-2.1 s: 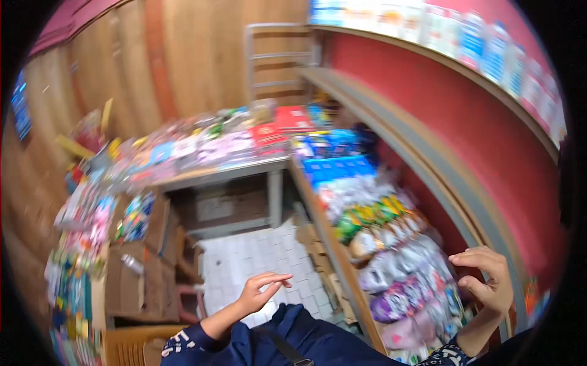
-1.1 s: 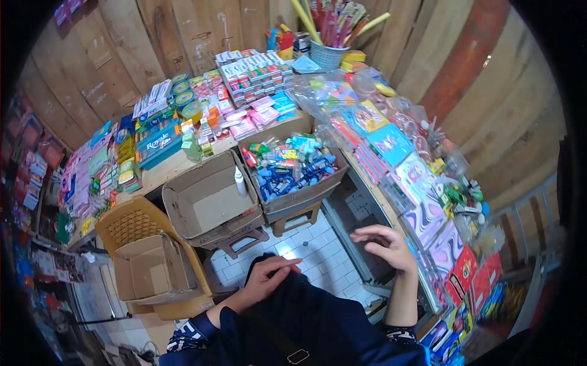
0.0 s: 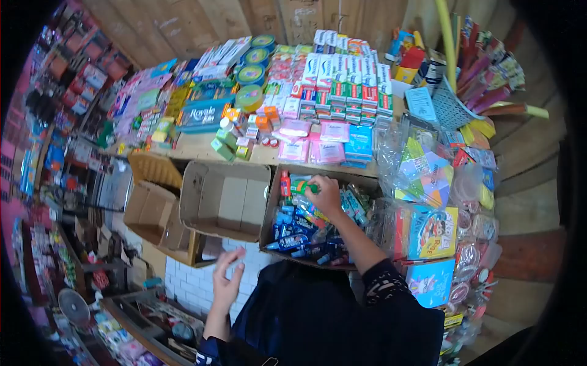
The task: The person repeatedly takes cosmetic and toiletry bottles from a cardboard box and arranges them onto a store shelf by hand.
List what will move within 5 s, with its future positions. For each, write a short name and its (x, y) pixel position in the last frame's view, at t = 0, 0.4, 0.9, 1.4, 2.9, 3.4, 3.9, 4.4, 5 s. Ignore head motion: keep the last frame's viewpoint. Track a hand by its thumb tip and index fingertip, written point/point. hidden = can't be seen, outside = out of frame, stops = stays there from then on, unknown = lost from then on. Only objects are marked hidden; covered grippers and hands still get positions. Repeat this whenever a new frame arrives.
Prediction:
small green bottle: (304, 188) (250, 244) (234, 272) (209, 293) (115, 347) (111, 361) (98, 359) (96, 363) (99, 359)
small red bottle: (285, 185) (285, 185) (283, 185) (294, 182) (104, 341) (100, 356) (73, 354) hidden hidden
left hand: (242, 265)/(241, 253) (262, 244)/(252, 233) (244, 268)/(240, 260) (219, 291)/(215, 284) (108, 346)/(109, 342) (104, 360)/(106, 356) (92, 358)/(95, 356) outside/(93, 363) (96, 365)/(95, 359)
right hand: (305, 190)/(310, 185) (268, 220)/(261, 212) (279, 186)/(285, 176) (293, 181)/(303, 169) (96, 339)/(97, 340) (92, 353)/(94, 357) (70, 351)/(71, 354) unknown

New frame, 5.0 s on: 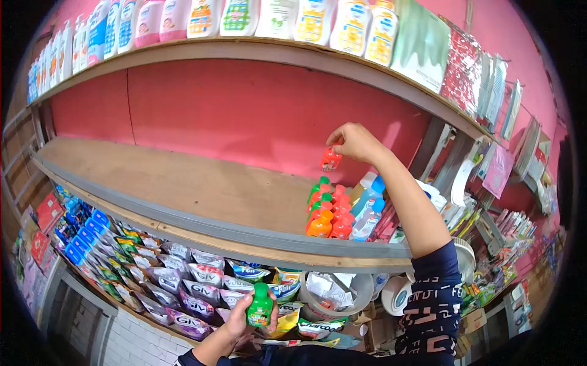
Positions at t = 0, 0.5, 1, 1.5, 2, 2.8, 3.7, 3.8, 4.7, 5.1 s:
small green bottle: (260, 307) (251, 308) (254, 304) (289, 280) (354, 154) (337, 184) (337, 188) (337, 188) hidden hidden
small red bottle: (331, 159) (312, 183) (317, 182) (317, 182) (317, 182) (317, 182) (317, 182) (317, 182) hidden hidden
left hand: (247, 293)/(274, 297) (236, 294)/(260, 299) (239, 288)/(264, 294) (266, 254)/(308, 267) (292, 305)/(314, 306) unknown
right hand: (337, 150)/(332, 145) (318, 172)/(318, 172) (320, 170)/(316, 166) (298, 265)/(289, 254) (366, 150)/(362, 141) (346, 186)/(338, 176) (335, 147)/(325, 138) (314, 156)/(305, 144) unknown

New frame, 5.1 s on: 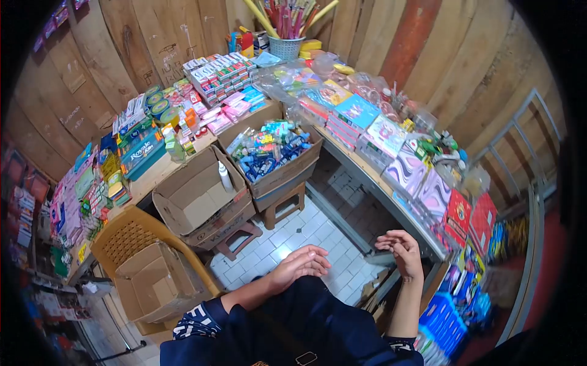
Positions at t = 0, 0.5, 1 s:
left hand: (312, 251)/(326, 252) (295, 173)/(306, 176) (237, 142)/(242, 146)
right hand: (394, 244)/(388, 232) (322, 172)/(314, 171) (305, 135)/(300, 136)

